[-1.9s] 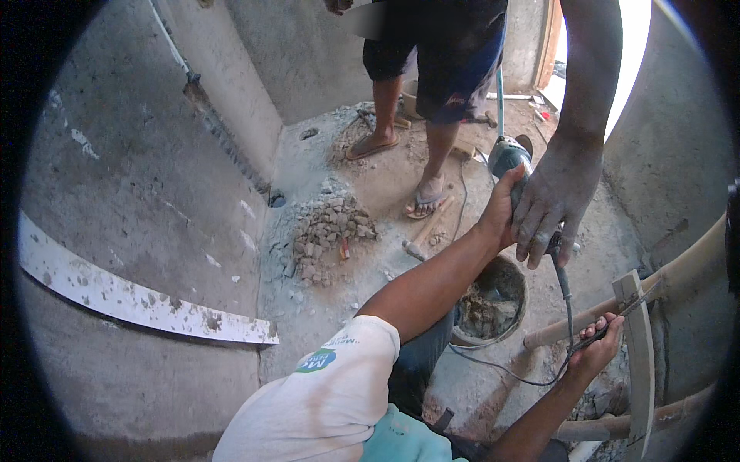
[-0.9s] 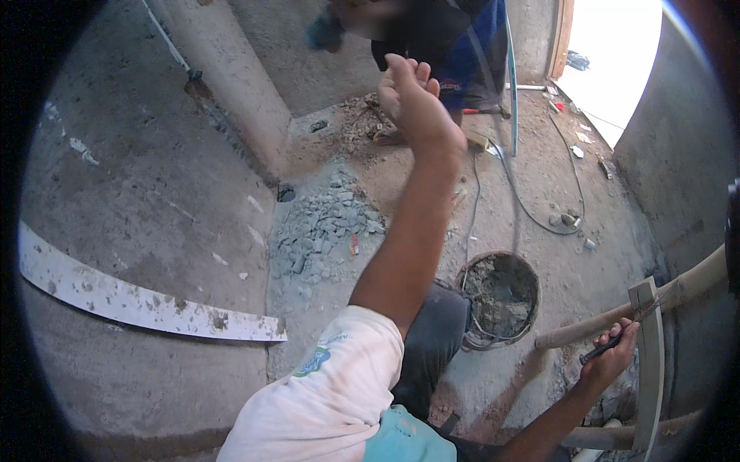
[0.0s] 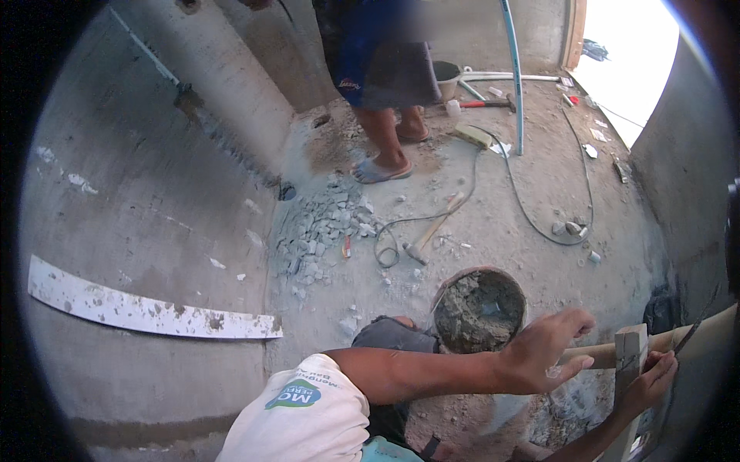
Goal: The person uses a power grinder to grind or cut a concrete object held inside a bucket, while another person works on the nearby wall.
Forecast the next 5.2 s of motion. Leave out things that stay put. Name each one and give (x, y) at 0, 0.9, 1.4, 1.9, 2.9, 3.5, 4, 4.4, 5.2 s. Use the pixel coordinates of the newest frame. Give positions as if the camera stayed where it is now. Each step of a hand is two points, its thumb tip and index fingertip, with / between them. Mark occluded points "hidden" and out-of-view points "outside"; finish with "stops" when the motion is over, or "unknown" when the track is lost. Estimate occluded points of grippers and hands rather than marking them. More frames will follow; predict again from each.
dark metal chisel rod: (683, 341) (669, 341) (675, 316) (681, 310) (672, 314) (666, 330) stops
left hand: (582, 363)/(588, 328) (523, 379)/(524, 346) (525, 345)/(516, 307) (508, 354)/(498, 316) (480, 348)/(470, 309) (485, 348)/(482, 309) (447, 351)/(438, 321) (391, 349)/(376, 319) (319, 381)/(280, 355)
right hand: (670, 354)/(657, 356) (650, 343)/(659, 345) (646, 328)/(663, 330) (637, 329)/(665, 325) (654, 325)/(661, 326) (657, 342)/(653, 347) (653, 343)/(649, 351) stops

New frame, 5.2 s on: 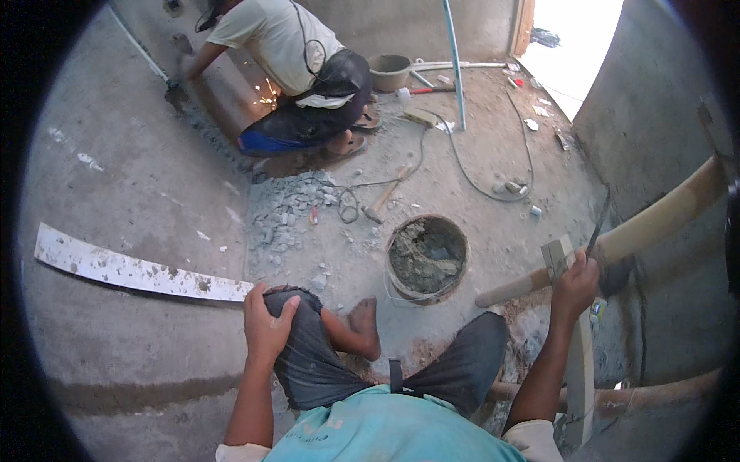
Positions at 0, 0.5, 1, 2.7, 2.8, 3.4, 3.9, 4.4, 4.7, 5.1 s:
left hand: (293, 302)/(261, 284) (291, 310)/(259, 294) (291, 311)/(256, 300) (336, 281)/(317, 265) stops

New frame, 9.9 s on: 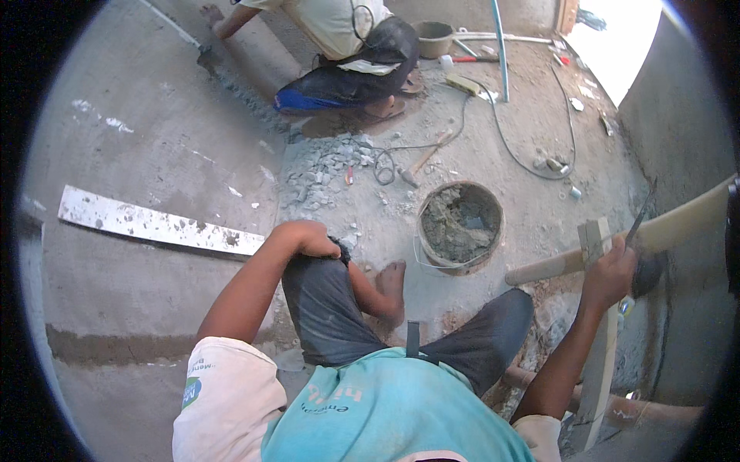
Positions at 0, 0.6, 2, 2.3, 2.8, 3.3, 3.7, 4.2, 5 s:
left hand: (338, 258)/(318, 242) (339, 260)/(331, 250) (336, 260)/(332, 241) stops

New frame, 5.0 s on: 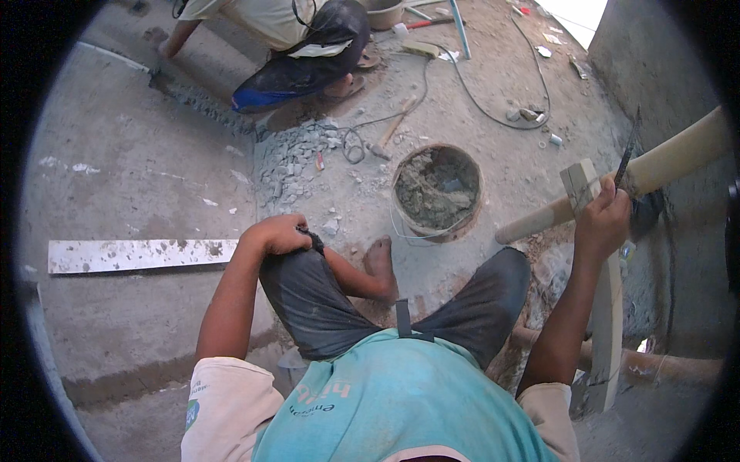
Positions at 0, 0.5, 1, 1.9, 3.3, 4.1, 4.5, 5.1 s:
dark metal chisel rod: (623, 165) (621, 165) (621, 167) (641, 178) (644, 168) stops
left hand: (307, 246)/(302, 231) (311, 244)/(310, 226) (326, 458)/outside (323, 356)/(334, 369) (304, 367)/(321, 374) (302, 370)/(321, 372) (299, 368)/(319, 370) (295, 368)/(318, 367)
right hand: (607, 181)/(608, 194) (608, 181)/(607, 191) (607, 180)/(608, 193) (632, 185)/(639, 184) stops

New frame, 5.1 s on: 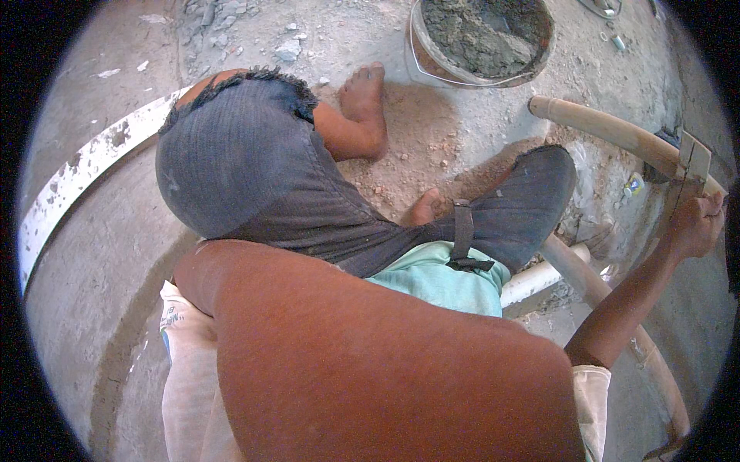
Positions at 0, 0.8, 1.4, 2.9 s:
dark metal chisel rod: (726, 199) (724, 191) (723, 184) (722, 174)
left hand: outside outside (518, 398)/(564, 303) (545, 156)/(542, 133)
right hand: (715, 197)/(710, 195) (714, 190)/(709, 194) (711, 184)/(700, 189) (709, 178)/(699, 185)

